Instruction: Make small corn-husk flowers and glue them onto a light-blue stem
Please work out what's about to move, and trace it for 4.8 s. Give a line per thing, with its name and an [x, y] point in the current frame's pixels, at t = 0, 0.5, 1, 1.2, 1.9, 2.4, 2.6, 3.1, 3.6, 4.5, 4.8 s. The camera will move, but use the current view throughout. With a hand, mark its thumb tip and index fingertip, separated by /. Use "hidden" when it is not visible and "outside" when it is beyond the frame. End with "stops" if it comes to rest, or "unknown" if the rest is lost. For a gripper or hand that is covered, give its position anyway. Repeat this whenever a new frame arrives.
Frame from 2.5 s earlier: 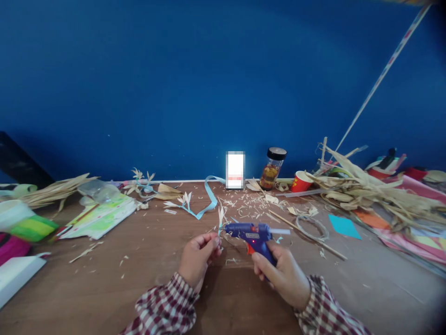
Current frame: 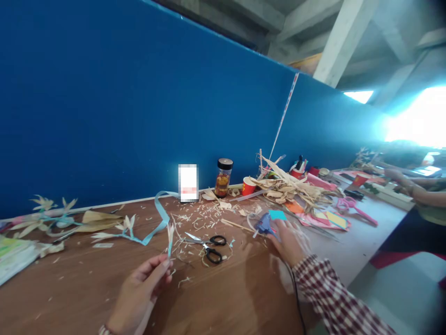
blue hot glue gun: [266, 225] [260, 223] [255, 225] stops
single corn-husk flower on short blue stem: [170, 239] [174, 240] [175, 242] [181, 243] [191, 251] [194, 246] [196, 244] [190, 252] [188, 254] [190, 253] [187, 258]
left hand: [172, 264]/[168, 257] [176, 265]/[172, 259] [176, 265]/[173, 261] [180, 268]/[177, 266] [187, 272]/[186, 266] [186, 278]/[186, 260] [171, 267]/[163, 251] [185, 270]/[187, 278] [186, 271]/[186, 284] [186, 272]/[191, 282] [183, 267]/[192, 279]
right hand: [264, 232]/[265, 223] [272, 233]/[270, 230] unknown

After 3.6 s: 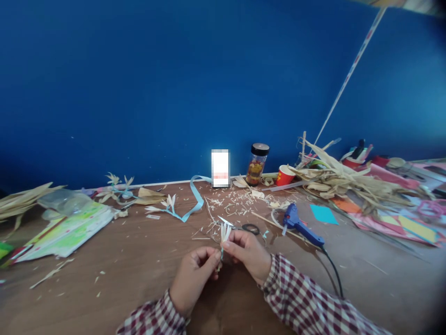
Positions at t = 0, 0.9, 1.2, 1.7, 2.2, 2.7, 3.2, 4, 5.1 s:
left hand: [222, 253]/[221, 264] [222, 254]/[226, 263] [219, 249]/[227, 261] [206, 242]/[230, 262] [223, 254]/[225, 270] [226, 256]/[228, 269] [218, 251]/[227, 265] [223, 251]/[229, 262] [226, 254]/[227, 265]

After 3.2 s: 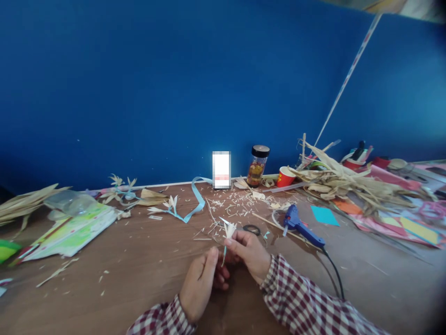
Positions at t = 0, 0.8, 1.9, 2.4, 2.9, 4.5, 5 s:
single corn-husk flower on short blue stem: [228, 236] [224, 236] [228, 239] [227, 238] [229, 234] [190, 226] [220, 236]
left hand: [220, 251]/[229, 265] [225, 251]/[231, 262] [227, 254]/[229, 265] [224, 250]/[227, 262] [226, 254]/[227, 261] [190, 250]/[189, 250] [215, 263]/[217, 267]
right hand: [226, 240]/[230, 247] [223, 245]/[227, 253] [225, 247]/[226, 254] [222, 253]/[219, 250] [224, 250]/[226, 257] [283, 258]/[280, 252] [221, 245]/[219, 249]

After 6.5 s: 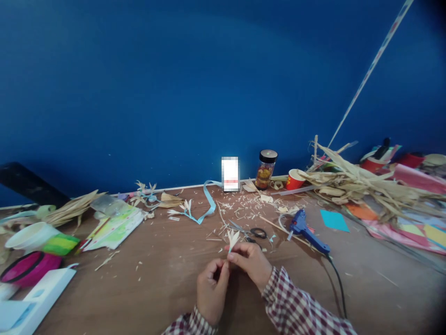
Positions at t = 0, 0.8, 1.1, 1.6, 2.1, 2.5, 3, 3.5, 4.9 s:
single corn-husk flower on short blue stem: [232, 242] [232, 243] [228, 241] [238, 233] [236, 240] [229, 238] [229, 238] [230, 243] [233, 239]
left hand: [228, 264]/[230, 271] [229, 265]/[232, 273] [225, 263]/[229, 270] [229, 265]/[234, 270] [232, 262]/[234, 258] [228, 257]/[230, 258] [230, 260]/[232, 263] [230, 261]/[233, 264] [225, 261]/[228, 258]
right hand: [229, 256]/[226, 253] [229, 250]/[230, 261] [226, 259]/[224, 256] [235, 242]/[235, 250] [232, 250]/[236, 254] [231, 251]/[226, 251] [229, 253]/[228, 258] [229, 256]/[228, 258] [231, 253]/[233, 255]

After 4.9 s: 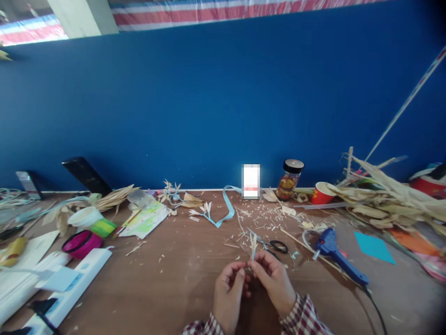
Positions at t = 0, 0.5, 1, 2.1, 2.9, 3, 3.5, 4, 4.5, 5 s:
single corn-husk flower on short blue stem: [253, 248] [252, 245] [249, 244] [231, 237] [233, 238] [233, 238] [234, 239] [232, 239] [232, 241] [230, 243]
left hand: [244, 269]/[246, 267] [223, 240]/[223, 237] [251, 259]/[251, 256] [238, 250]/[237, 249] [241, 252]/[237, 248] [240, 252]/[237, 249] [239, 253]/[239, 251] [238, 251]/[237, 249] [239, 251]/[239, 251] [237, 249]/[235, 250]
right hand: [251, 262]/[253, 265] [251, 260]/[252, 262] [252, 259]/[252, 263] [249, 270]/[247, 271] [377, 282]/[365, 271] [387, 269]/[377, 260] [290, 275]/[282, 265] [245, 263]/[243, 257] [245, 259]/[244, 262] [247, 258]/[244, 263]

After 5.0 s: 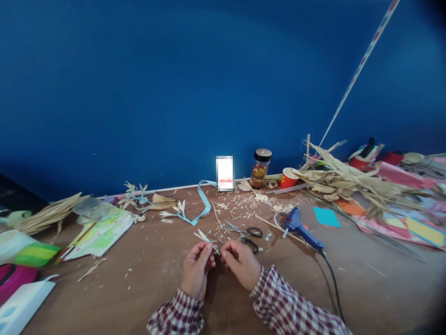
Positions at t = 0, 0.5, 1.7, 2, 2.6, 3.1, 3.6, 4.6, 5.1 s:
single corn-husk flower on short blue stem: [206, 240] [195, 236] [177, 227] [194, 221] [194, 232] [204, 233] [203, 233] [199, 230] [200, 228]
light-blue stem with husk flowers and trailing tape: [188, 221] [188, 221] [194, 220] [208, 219] [213, 223] stops
left hand: [213, 245]/[211, 246] [202, 240]/[201, 241] [188, 227]/[185, 225] [205, 223]/[204, 223] [206, 232]/[203, 229] [216, 235]/[214, 231] [218, 236]/[213, 229] [215, 234]/[210, 227] [214, 232]/[213, 229]
right hand: [223, 252]/[221, 256] [220, 254]/[218, 259] [196, 231]/[195, 224] [213, 226]/[210, 226] [219, 231]/[217, 230] [220, 228]/[218, 227] [219, 228]/[217, 227] [216, 235]/[214, 224] [218, 235]/[215, 224]

